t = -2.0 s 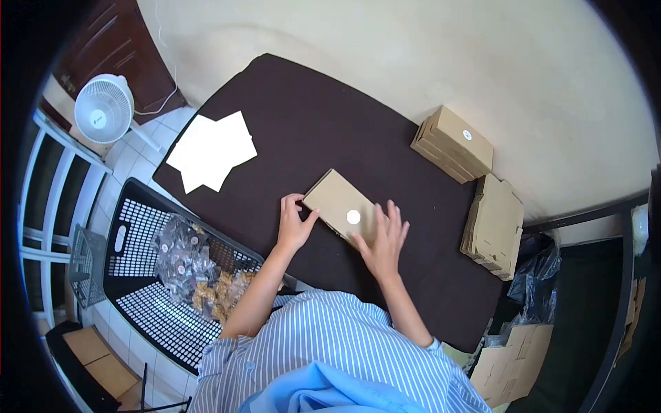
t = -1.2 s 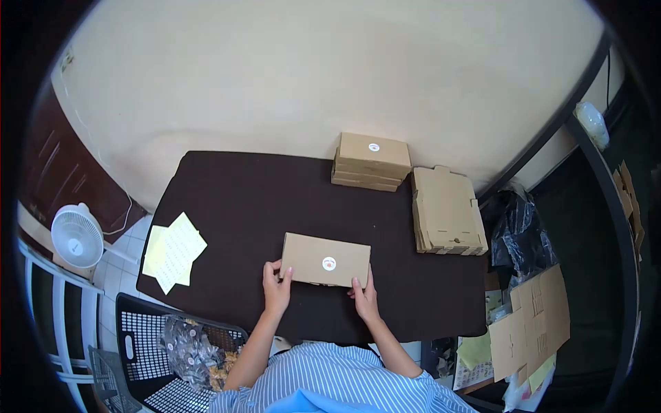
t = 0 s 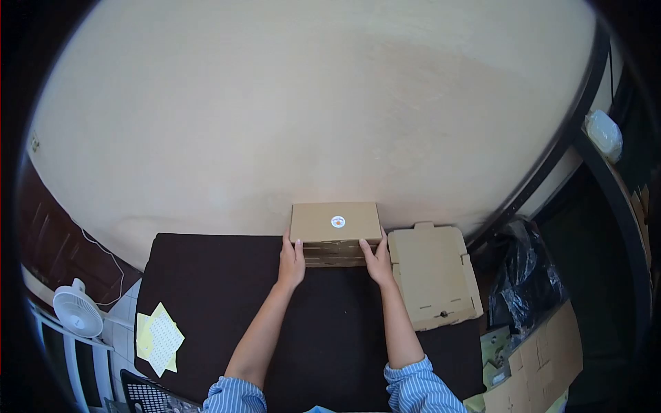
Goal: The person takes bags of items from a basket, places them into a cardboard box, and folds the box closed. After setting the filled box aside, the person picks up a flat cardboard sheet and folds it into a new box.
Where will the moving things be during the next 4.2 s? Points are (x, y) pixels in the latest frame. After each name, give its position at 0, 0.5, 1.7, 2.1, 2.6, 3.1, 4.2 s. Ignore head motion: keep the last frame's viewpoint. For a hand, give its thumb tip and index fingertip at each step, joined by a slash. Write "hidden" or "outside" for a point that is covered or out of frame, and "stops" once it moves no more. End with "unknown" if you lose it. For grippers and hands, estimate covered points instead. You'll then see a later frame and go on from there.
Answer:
foldable cardboard box blank: (434, 274) (435, 275) (381, 357) (266, 375) (254, 353) (252, 346) (255, 347)
left hand: (298, 240)/(288, 226) (261, 326)/(243, 309) (227, 379)/(250, 368) (216, 389)/(229, 381) (227, 384)/(220, 377) (256, 386)/(227, 371) (216, 359)/(197, 338)
right hand: (361, 240)/(380, 225) (440, 319)/(438, 305) outside outside/(279, 409) (291, 368)/(292, 359) (269, 384)/(279, 354) (289, 347)/(293, 315)

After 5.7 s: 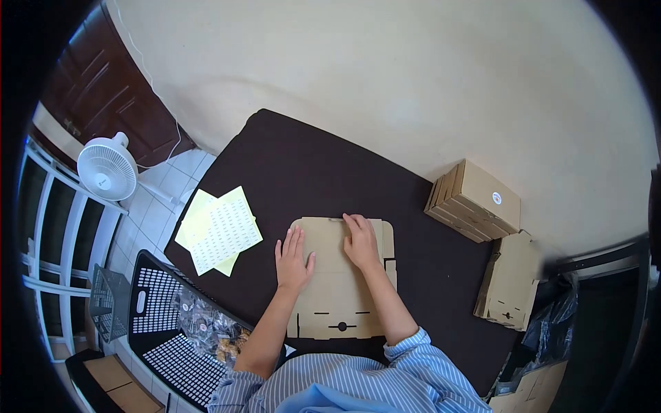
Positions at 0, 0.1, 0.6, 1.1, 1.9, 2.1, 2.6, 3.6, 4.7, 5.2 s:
left hand: (312, 254)/(300, 231) (312, 254)/(301, 232) (306, 271)/(297, 245) (306, 324)/(306, 305) (316, 308)/(305, 283) (326, 325)/(320, 299) unknown
right hand: (348, 238)/(345, 214) (343, 241)/(345, 220) (359, 282)/(362, 260) (385, 324)/(387, 317) (374, 303)/(384, 287) (377, 317)/(384, 300) (360, 336)/(372, 308) (395, 301)/(400, 288) (404, 280)/(405, 272) (388, 287)/(392, 280)

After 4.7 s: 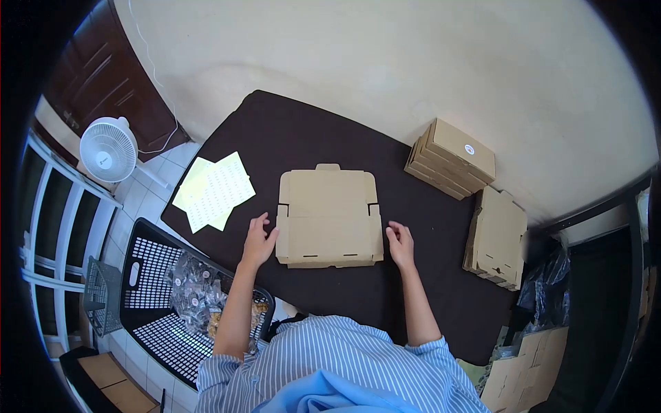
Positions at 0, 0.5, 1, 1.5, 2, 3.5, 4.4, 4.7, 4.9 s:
left hand: (273, 227)/(264, 213) (278, 235)/(280, 224) (277, 252)/(269, 229) (273, 268)/(276, 259) (282, 261)/(282, 256) (295, 257)/(294, 239) (311, 261)/(313, 256) (317, 259)/(316, 255) (313, 270)/(311, 265)
right hand: (389, 229)/(390, 223) (373, 234)/(377, 227) (375, 260)/(379, 240) (376, 276)/(379, 255) (383, 248)/(381, 242) (370, 253)/(368, 237) (355, 256)/(352, 248) (353, 254)/(353, 250) (350, 268)/(350, 265)

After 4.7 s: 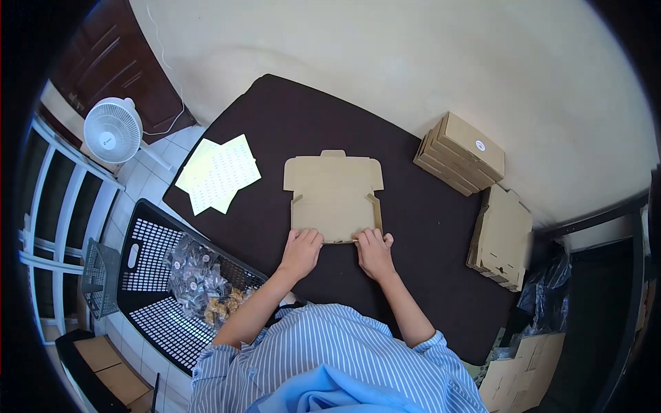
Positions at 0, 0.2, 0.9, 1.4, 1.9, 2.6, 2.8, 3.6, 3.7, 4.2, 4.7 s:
clear zip bag of dark items: hidden hidden hidden hidden (203, 300) (168, 297) (212, 277) (313, 278) (340, 290) (430, 341) (444, 320)
left hand: (320, 247)/(320, 243) (316, 258)/(315, 252) (291, 284)/(282, 263) (215, 308)/(204, 309) (212, 299)/(206, 300) (174, 303)/(180, 296) (221, 289)/(216, 271) (298, 262)/(301, 270) (330, 270)/(328, 277) (430, 344)/(436, 334) (444, 323)/(446, 315)
right hand: (358, 244)/(358, 239) (354, 258)/(354, 254) (332, 268)/(326, 251) (258, 306)/(250, 296) (259, 301)/(254, 297) (218, 292)/(211, 270) (206, 294)/(197, 270) (324, 269)/(318, 265) (354, 283)/(348, 276) (461, 376)/(464, 371) outside

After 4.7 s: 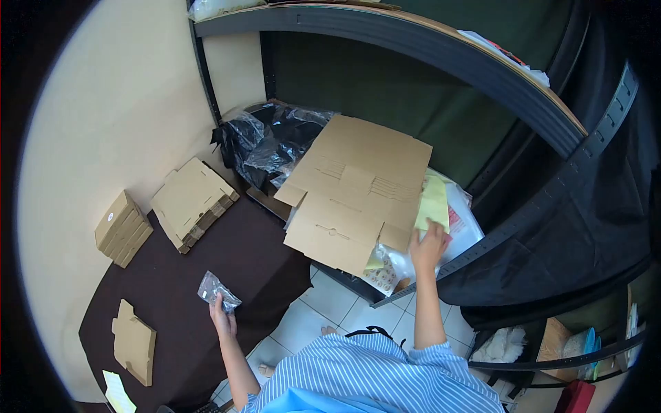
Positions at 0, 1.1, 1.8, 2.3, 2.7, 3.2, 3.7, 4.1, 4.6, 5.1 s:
clear zip bag of dark items: (218, 292) (379, 242) (374, 185) (368, 149) (373, 156) (371, 175) (247, 270) (181, 323) (218, 300) (219, 299)
yellow sheet of round stickers: (433, 204) (432, 175) (436, 185) (448, 166) (461, 196) (454, 249) (289, 214) (227, 268) stops
bundle of large flat cardboard sheets: (356, 191) (356, 191) (353, 178) (350, 169) (351, 171) (351, 174) (351, 181) stops
left hand: (217, 294)/(217, 288) (379, 237)/(390, 239) (372, 181)/(381, 176) (364, 146)/(370, 140) (369, 153)/(376, 145) (368, 170)/(377, 164) (265, 240)/(278, 223) (177, 324)/(176, 309) (208, 300)/(215, 288) (209, 301)/(216, 288)
right hand: (411, 231)/(423, 220) (442, 171)/(443, 165) (448, 191)/(454, 182) (463, 165)/(474, 156) (486, 187)/(500, 178) (478, 244)/(494, 231) (342, 226)/(357, 209) (260, 268)/(261, 261) (424, 190)/(431, 186) (417, 189)/(421, 192)

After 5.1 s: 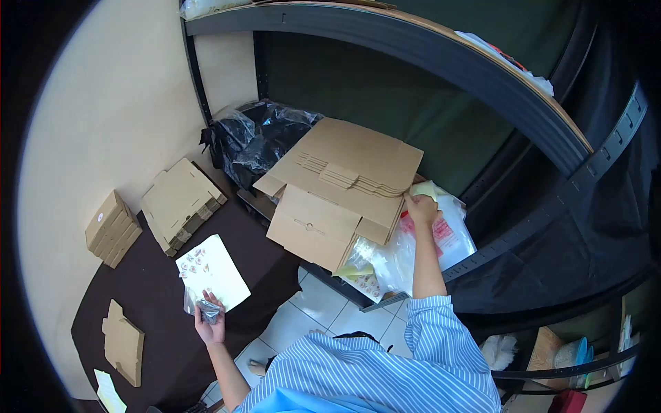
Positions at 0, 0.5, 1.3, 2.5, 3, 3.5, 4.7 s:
clear zip bag of dark items: (205, 304) (204, 305) (204, 305) (130, 348) (122, 352) (112, 354) (147, 337)
round white logo sticker: hidden (455, 176) (424, 187) (129, 318) (115, 358) (114, 357) (150, 340)
round white logo sticker: hidden hidden hidden (130, 295) (99, 324) (96, 337) (228, 275)
left hand: (195, 306)/(202, 292) (194, 305)/(201, 292) (194, 306)/(202, 293) (144, 362)/(130, 343) (126, 363)/(124, 351) (120, 362)/(118, 350) (148, 339)/(149, 334)
right hand: (408, 196)/(413, 200) (431, 188)/(452, 178) (413, 208)/(424, 189) (144, 345)/(132, 297) (118, 354)/(98, 327) (114, 354)/(91, 338) (219, 274)/(225, 273)

